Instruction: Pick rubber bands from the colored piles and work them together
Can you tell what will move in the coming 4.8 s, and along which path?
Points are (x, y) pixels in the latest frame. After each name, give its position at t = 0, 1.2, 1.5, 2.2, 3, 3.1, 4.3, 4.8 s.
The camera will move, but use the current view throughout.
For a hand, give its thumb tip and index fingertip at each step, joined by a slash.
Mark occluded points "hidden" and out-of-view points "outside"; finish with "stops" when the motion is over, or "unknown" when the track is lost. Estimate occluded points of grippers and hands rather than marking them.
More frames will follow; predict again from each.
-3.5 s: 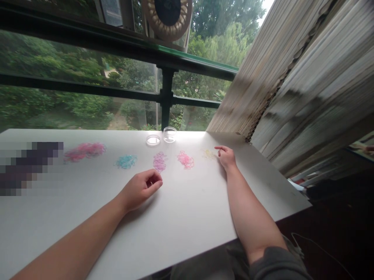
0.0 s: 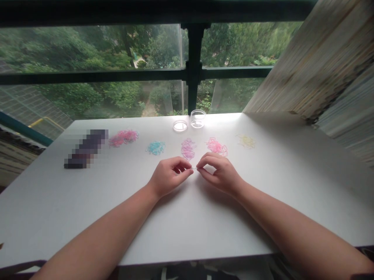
blue rubber band: (195, 170) (194, 170) (184, 162) (155, 147) hidden hidden hidden hidden
left hand: (192, 171)/(191, 169) (189, 170)/(191, 173) (181, 163)/(182, 165) (153, 149)/(154, 148) (137, 145)/(142, 142) (125, 143)/(131, 141) (116, 150)/(117, 149) (121, 150)/(118, 151)
right hand: (202, 169)/(199, 171) (201, 171)/(198, 174) (203, 171)/(201, 174) (206, 167)/(206, 169) (210, 161)/(212, 166) (210, 162)/(212, 166) (207, 170)/(213, 175) (207, 169)/(213, 175)

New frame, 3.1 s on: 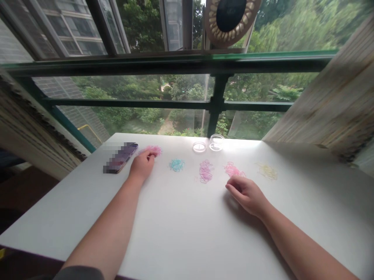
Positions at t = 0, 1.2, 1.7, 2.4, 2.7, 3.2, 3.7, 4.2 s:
purple rubber band: hidden hidden (147, 160) (148, 157) (185, 169) (203, 182) (209, 191) (209, 195)
left hand: (153, 157)/(157, 155) (143, 161)/(143, 160) (147, 161)/(144, 162) (147, 157)/(146, 158) (182, 171)/(182, 173) (201, 184)/(202, 186) (205, 192)/(207, 193) (206, 195)/(206, 196)
right hand: (228, 187)/(231, 192) (225, 195)/(231, 202) (225, 194)/(230, 201) (225, 195)/(229, 201) (221, 198)/(222, 201) (213, 199)/(211, 196) (213, 194)/(212, 196) (214, 197)/(214, 199)

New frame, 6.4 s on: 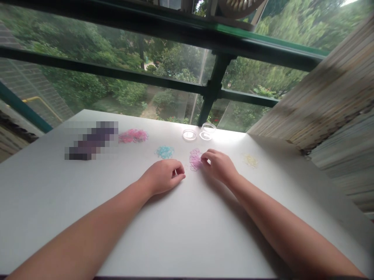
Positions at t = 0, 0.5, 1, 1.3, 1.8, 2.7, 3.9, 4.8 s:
pink rubber band: hidden hidden hidden hidden hidden (126, 143) (166, 164) (145, 162)
left hand: (183, 176)/(182, 177) (182, 175)/(183, 176) (164, 154)/(164, 156) (113, 136)/(118, 134) (126, 147)/(124, 142) (124, 143)/(124, 143) (162, 168)/(164, 169) (142, 163)/(143, 164)
right hand: (206, 160)/(202, 162) (205, 161)/(200, 161) (212, 170)/(209, 171) (207, 183)/(205, 187) stops

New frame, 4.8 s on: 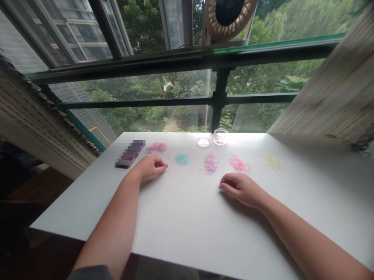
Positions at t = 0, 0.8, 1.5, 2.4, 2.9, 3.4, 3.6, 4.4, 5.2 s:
pink rubber band: (168, 168) (169, 164) (198, 167) (218, 175) (219, 177) (219, 178) (218, 178) (243, 165) hidden
left hand: (165, 169)/(166, 170) (168, 165)/(169, 166) (194, 167)/(196, 167) (212, 176)/(214, 178) (213, 178)/(215, 179) (213, 179)/(214, 180) (213, 179)/(214, 181) (207, 175)/(210, 176) (180, 155)/(183, 153)
right hand: (223, 186)/(223, 190) (222, 186)/(223, 190) (221, 184)/(217, 183) (224, 179)/(223, 178) (225, 179)/(225, 181) (225, 180)/(225, 183) (225, 181)/(225, 182) (248, 166)/(245, 168) (242, 168)/(238, 170)

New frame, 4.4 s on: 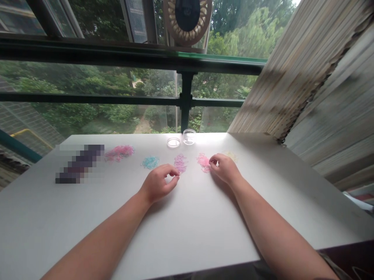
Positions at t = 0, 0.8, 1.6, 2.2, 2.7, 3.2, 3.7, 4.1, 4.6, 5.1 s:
pale pink rubber band: hidden hidden hidden hidden hidden (112, 156) (112, 155) (127, 157) (185, 175) (187, 177)
left hand: (176, 177)/(178, 178) (146, 160)/(150, 157) (119, 165)/(116, 160) (117, 162)/(119, 159) (118, 159)/(118, 159) (109, 155)/(109, 154) (107, 155)/(108, 155) (126, 156)/(127, 157) (185, 171)/(185, 174) (185, 177)/(187, 181)
right hand: (213, 164)/(210, 165) (207, 166)/(205, 168) (191, 187)/(191, 192) (190, 189)/(191, 193) (190, 187)/(191, 191) (190, 188)/(191, 190) (190, 188)/(190, 190) (189, 187)/(190, 190) (186, 179)/(190, 180) (189, 180)/(189, 181)

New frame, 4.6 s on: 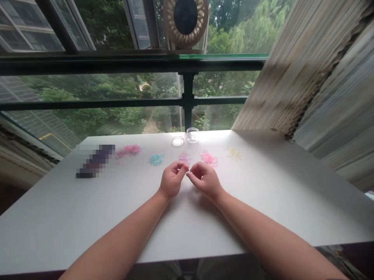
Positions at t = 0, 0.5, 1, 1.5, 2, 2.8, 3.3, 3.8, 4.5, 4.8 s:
left hand: (188, 167)/(188, 170) (188, 173)/(189, 176) (187, 173)/(187, 178) (185, 172)/(185, 178) (188, 174)/(187, 178) (190, 178)/(189, 181) (189, 176)/(188, 180) (192, 179)/(190, 177) (187, 175)/(187, 174) (186, 175)/(187, 173)

